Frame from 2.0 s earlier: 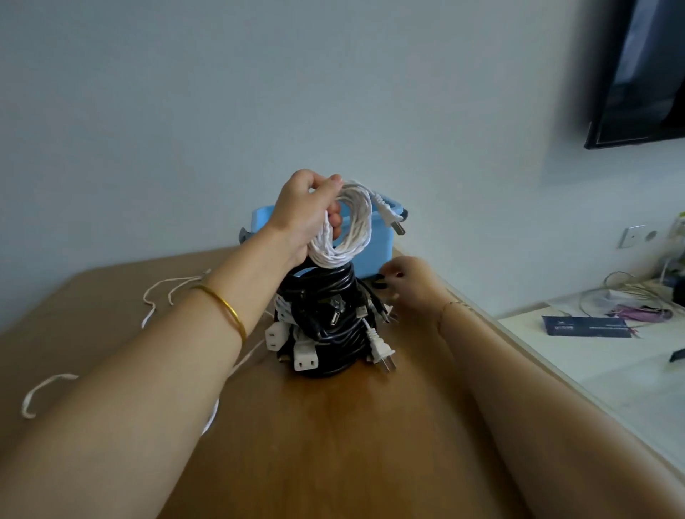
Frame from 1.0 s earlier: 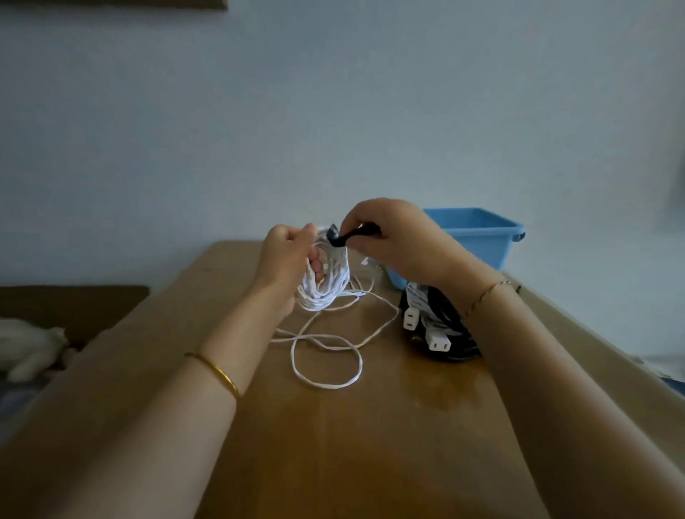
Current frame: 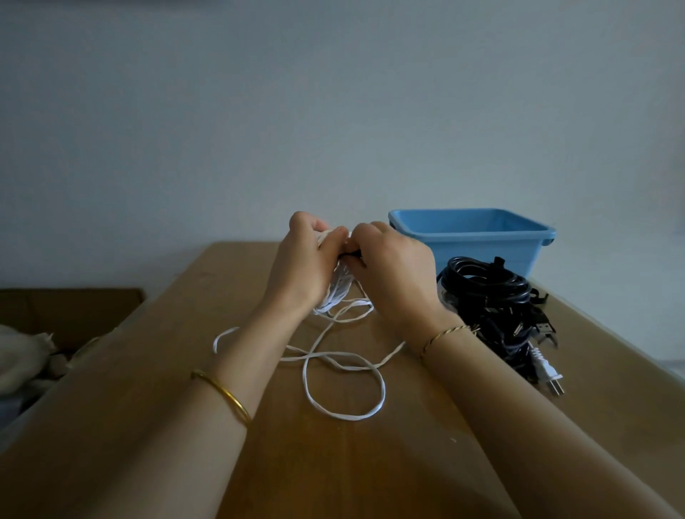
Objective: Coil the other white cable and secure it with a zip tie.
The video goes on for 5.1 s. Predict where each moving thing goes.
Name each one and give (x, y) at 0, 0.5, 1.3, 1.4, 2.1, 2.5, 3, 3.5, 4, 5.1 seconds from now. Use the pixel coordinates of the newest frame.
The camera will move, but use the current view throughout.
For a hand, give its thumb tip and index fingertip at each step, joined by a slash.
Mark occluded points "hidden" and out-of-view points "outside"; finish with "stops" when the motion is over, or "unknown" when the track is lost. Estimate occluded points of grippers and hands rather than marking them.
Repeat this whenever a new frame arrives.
coiled white extension cord: (336, 278) (341, 279) (345, 266) (345, 265) (343, 268) (341, 275) (346, 271) (353, 276) (358, 272) (368, 259)
black cable strap: (351, 254) (357, 255) (372, 237) (374, 232) (364, 239) (362, 234) (371, 225) (372, 229) (379, 222) (381, 246)
left hand: (342, 221)/(326, 223) (355, 225)/(343, 258) (352, 218)/(349, 216) (355, 219)/(351, 217) (351, 214)/(350, 237) (338, 211)/(337, 248) (341, 215)/(345, 223) (354, 229)/(360, 240) (373, 237)/(366, 237) (383, 251)/(381, 172)
right hand: (347, 251)/(357, 252) (368, 251)/(372, 262) (356, 233)/(378, 228) (356, 237)/(370, 230) (352, 229)/(366, 233) (345, 232)/(362, 229) (365, 228)/(370, 221) (367, 226)/(369, 221) (372, 224)/(374, 222) (370, 222)/(373, 208)

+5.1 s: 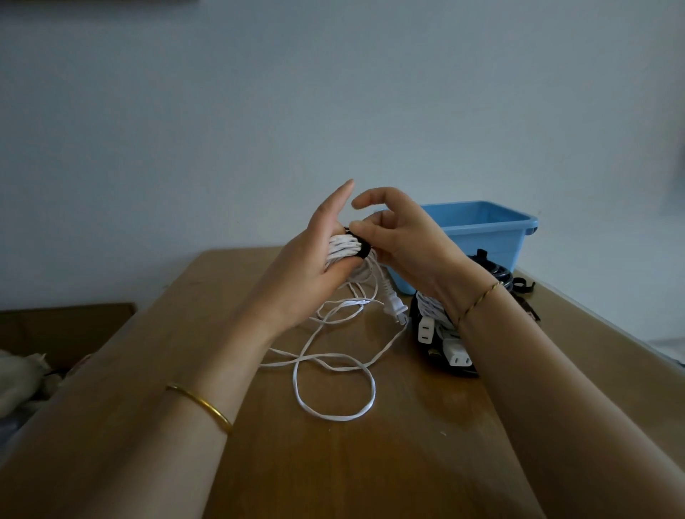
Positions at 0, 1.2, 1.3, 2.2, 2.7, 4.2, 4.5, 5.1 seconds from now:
coiled white extension cord: (349, 260) (342, 275) (364, 249) (339, 283) (343, 306) (351, 300) stops
black cable strap: (362, 246) (352, 251) (377, 239) (341, 271) hidden (347, 307) stops
long white extension cord: (327, 358) (327, 358) (327, 358) (257, 410) (286, 385) stops
left hand: (363, 251)/(354, 173) (350, 251)/(315, 191) (333, 253)/(302, 217) (279, 374)/(263, 381) (264, 325)/(264, 314) (345, 325)/(338, 304) (345, 320)/(338, 304) (341, 323)/(336, 313)
right hand: (349, 223)/(351, 209) (347, 241)/(344, 260) (370, 222)/(385, 251) (339, 276)/(345, 260) (350, 300)/(349, 285) (356, 303)/(358, 299) (353, 299)/(354, 298) (360, 294)/(355, 303)

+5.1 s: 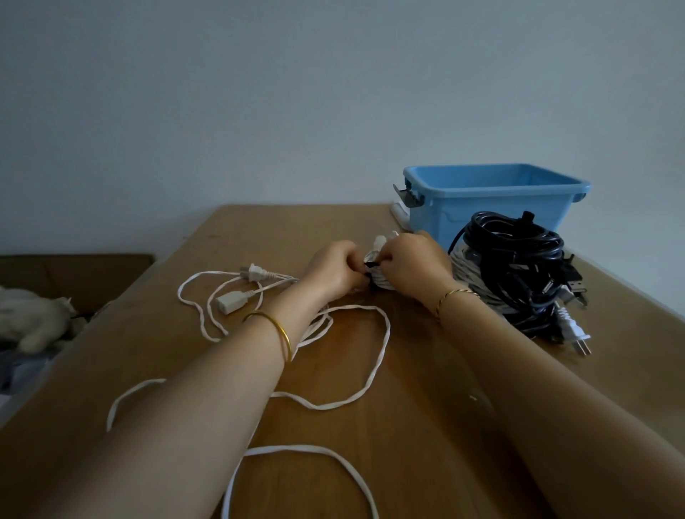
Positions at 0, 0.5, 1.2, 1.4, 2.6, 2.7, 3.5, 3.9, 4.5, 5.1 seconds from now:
coiled white extension cord: (378, 265) (377, 267) (388, 259) (387, 260) (390, 264) (391, 263) (402, 254) (404, 254) (403, 253) (395, 255)
black cable strap: (370, 270) (371, 279) (374, 274) (375, 275) (373, 274) (373, 274) (391, 269) (392, 267) (392, 268) (375, 266)
left hand: (365, 283)/(361, 272) (359, 279)/(362, 273) (372, 256)/(378, 255) (374, 255)/(377, 254) (369, 284)/(382, 271) (369, 286)/(381, 273) (389, 280)/(395, 259) (390, 276)/(387, 256) (391, 278)/(396, 257) (373, 274)/(382, 260)
right hand: (387, 254)/(381, 264) (372, 260)/(379, 264) (378, 265)/(380, 270) (388, 261)/(383, 266) (396, 243)/(400, 233) (396, 238)/(399, 222) (417, 217)/(415, 199) (416, 227)/(412, 201) (413, 232)/(411, 199) (403, 259)/(394, 260)

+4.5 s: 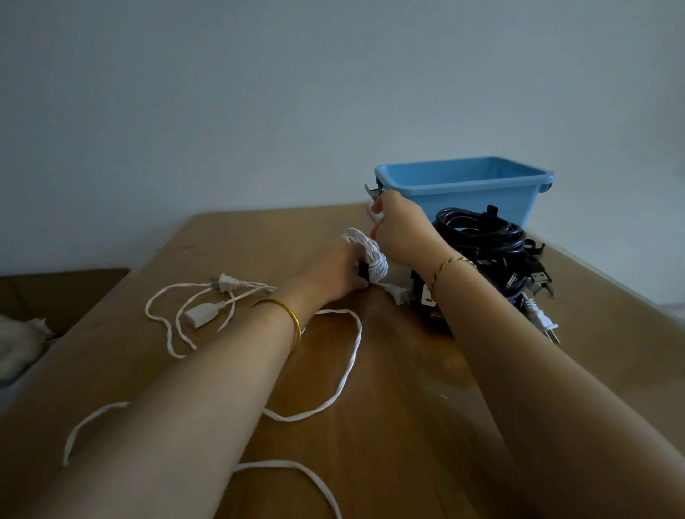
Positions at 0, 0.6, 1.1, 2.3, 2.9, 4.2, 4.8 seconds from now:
coiled white extension cord: (368, 255) (359, 257) (360, 255) (349, 263) stops
black cable strap: (363, 270) (347, 268) (353, 268) (357, 274) stops
long white extension cord: (223, 306) (223, 306) (223, 306) (258, 375) (259, 358) (267, 362) (283, 344)
left hand: (365, 278)/(369, 258) (347, 276)/(357, 261) (357, 284)/(368, 273) (231, 299)/(242, 298) (174, 189)/(182, 193) (213, 273)/(208, 274) (171, 120)/(200, 140)
right hand: (381, 232)/(379, 198) (374, 260)/(366, 260) (380, 272)/(376, 265) (311, 300)/(308, 299) (344, 243)/(350, 261) (281, 243)/(279, 239) (260, 171)/(257, 164)

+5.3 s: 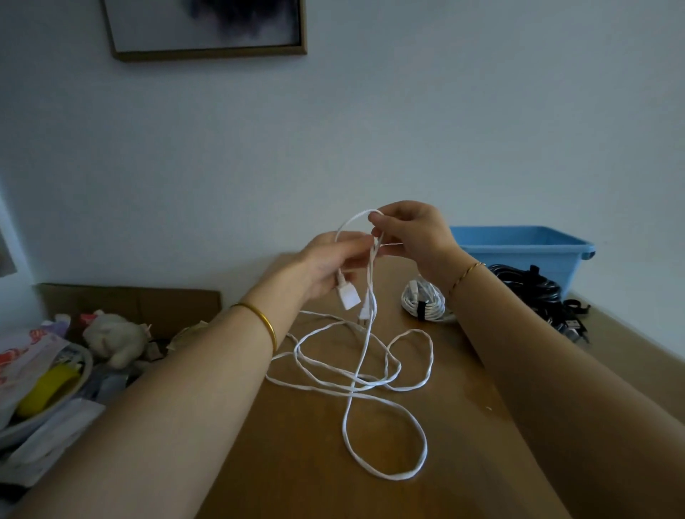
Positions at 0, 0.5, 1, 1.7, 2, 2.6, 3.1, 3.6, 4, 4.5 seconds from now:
long white extension cord: (362, 353) (366, 347) (357, 348) (350, 355) (354, 359) (369, 338) (366, 343) (380, 349) (384, 344) (353, 354)
left hand: (371, 240)/(375, 243) (317, 221)/(330, 208) (287, 252)/(300, 259) (337, 196)/(362, 208) (313, 224)/(313, 206) (369, 236)/(383, 274) (302, 193)/(327, 185) (331, 241)/(332, 227) (364, 258)/(380, 279) (289, 192)/(309, 193)
right hand: (372, 216)/(373, 220) (384, 203)/(384, 209) (373, 192)/(378, 197) (334, 269)/(321, 278) (351, 320)/(346, 324) (375, 246)/(382, 248) (369, 314)/(360, 311) (357, 258)/(357, 264) (369, 254)/(372, 254) (368, 339)/(358, 344)

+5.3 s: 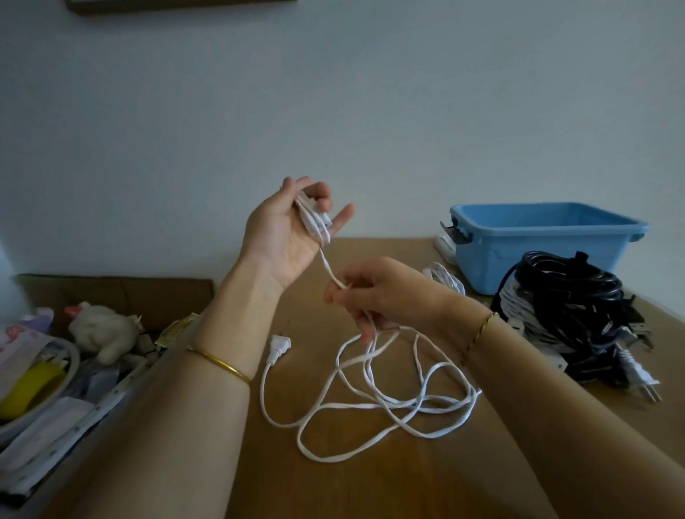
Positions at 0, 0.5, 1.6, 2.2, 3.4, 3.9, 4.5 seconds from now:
long white extension cord: (369, 369) (419, 339) (337, 256) (376, 320) (397, 309) (374, 301) (394, 296)
left hand: (300, 177)/(320, 181) (375, 250)/(363, 270) outside (317, 160)/(328, 195) (379, 225)/(385, 272) (296, 168)/(336, 175) (359, 229)/(338, 248)
right hand: (333, 296)/(337, 308) (394, 275)/(389, 271) (353, 288)/(366, 285) (447, 142)/(366, 188) (381, 222)/(377, 221) (363, 264)/(361, 281) (366, 247)/(369, 249)

